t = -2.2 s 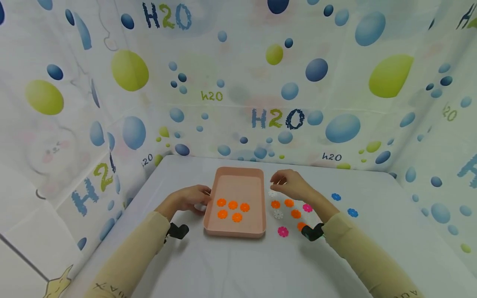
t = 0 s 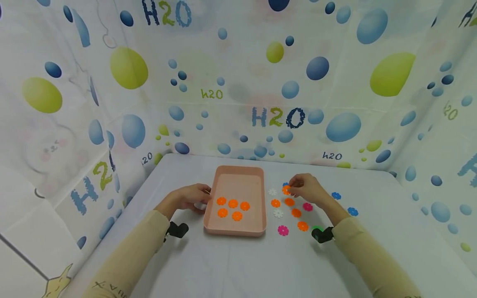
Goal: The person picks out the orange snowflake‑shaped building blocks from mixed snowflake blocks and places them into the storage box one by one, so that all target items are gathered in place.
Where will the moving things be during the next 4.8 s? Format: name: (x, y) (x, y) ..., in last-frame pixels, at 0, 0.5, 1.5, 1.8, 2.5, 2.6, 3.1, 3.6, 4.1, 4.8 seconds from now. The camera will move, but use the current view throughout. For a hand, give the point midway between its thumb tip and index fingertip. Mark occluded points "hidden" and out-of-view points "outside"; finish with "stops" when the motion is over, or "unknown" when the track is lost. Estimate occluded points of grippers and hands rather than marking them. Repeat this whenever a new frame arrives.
orange snowflake block: (286, 190) (258, 191) (241, 194) stops
right hand: (282, 188) (254, 189) (237, 192) (237, 193) (240, 189) (245, 188) (278, 191) (284, 202) (285, 201) (283, 198)

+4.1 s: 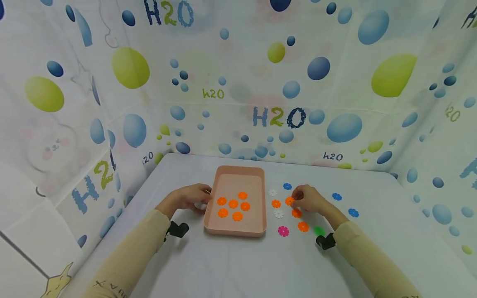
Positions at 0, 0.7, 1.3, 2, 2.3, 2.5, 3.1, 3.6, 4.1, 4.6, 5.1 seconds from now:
orange snowflake block: (290, 201) (289, 201) (258, 189) (234, 191) (231, 192) stops
right hand: (286, 202) (284, 198) (254, 189) (229, 189) (227, 189) (226, 190) (225, 191) (237, 186) (273, 194) (290, 210) (291, 214)

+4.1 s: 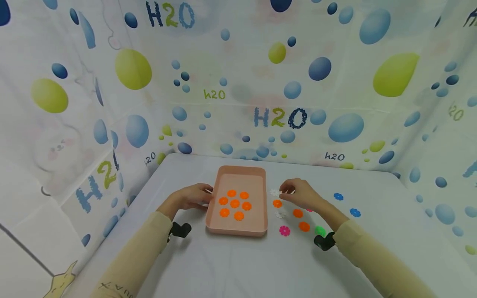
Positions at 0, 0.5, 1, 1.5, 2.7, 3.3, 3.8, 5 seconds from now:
orange snowflake block: (298, 213) (298, 213) (298, 213) (299, 213) (251, 185) (247, 185) stops
right hand: (274, 194) (291, 210) (293, 214) (294, 211) (247, 184) (242, 182) (243, 185) (262, 186)

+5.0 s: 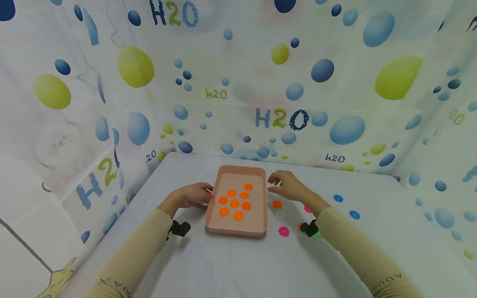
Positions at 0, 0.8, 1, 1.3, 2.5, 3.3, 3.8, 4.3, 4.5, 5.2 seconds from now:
orange snowflake block: (301, 226) (301, 226) (301, 226) (304, 226) (274, 197) (240, 181) (237, 184) stops
right hand: (262, 187) (299, 218) (299, 226) (297, 228) (269, 196) (235, 179) (234, 182) (234, 185) (234, 185) (250, 184)

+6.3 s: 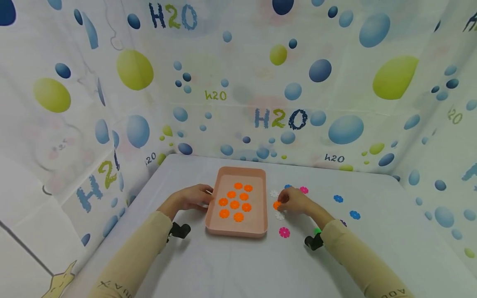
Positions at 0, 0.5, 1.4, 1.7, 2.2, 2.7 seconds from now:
orange snowflake block: (277, 205) (275, 199) (229, 183) stops
right hand: (272, 205) (271, 196) (225, 182) (225, 182) (225, 185) (236, 178)

